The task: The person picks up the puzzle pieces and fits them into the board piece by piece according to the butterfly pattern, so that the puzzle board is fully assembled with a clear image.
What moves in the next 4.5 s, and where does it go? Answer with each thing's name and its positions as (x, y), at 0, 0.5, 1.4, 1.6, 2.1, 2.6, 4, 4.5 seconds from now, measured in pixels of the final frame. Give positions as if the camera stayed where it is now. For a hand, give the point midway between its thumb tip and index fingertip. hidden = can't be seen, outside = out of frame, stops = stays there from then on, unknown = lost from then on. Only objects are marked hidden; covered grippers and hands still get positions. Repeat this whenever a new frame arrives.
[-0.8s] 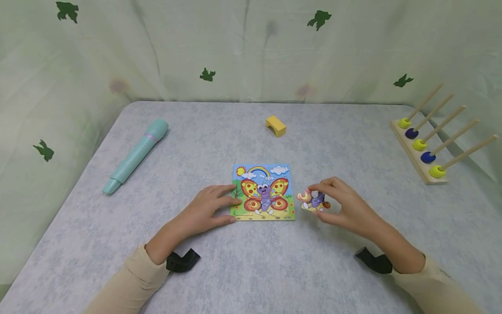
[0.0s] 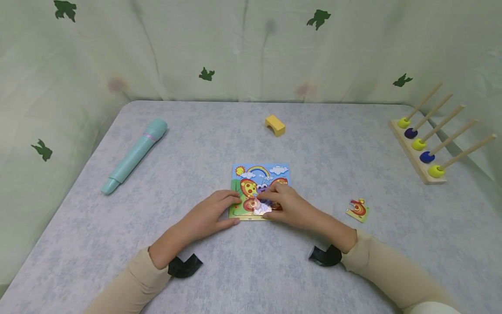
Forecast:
puzzle piece with orange wing: (358, 209) (358, 209) (358, 209) (358, 209) (358, 209) (358, 210) (287, 206) (279, 207)
right hand: (252, 207) (251, 207) (313, 193) (337, 195) (349, 203) (350, 208) (279, 206) (270, 206)

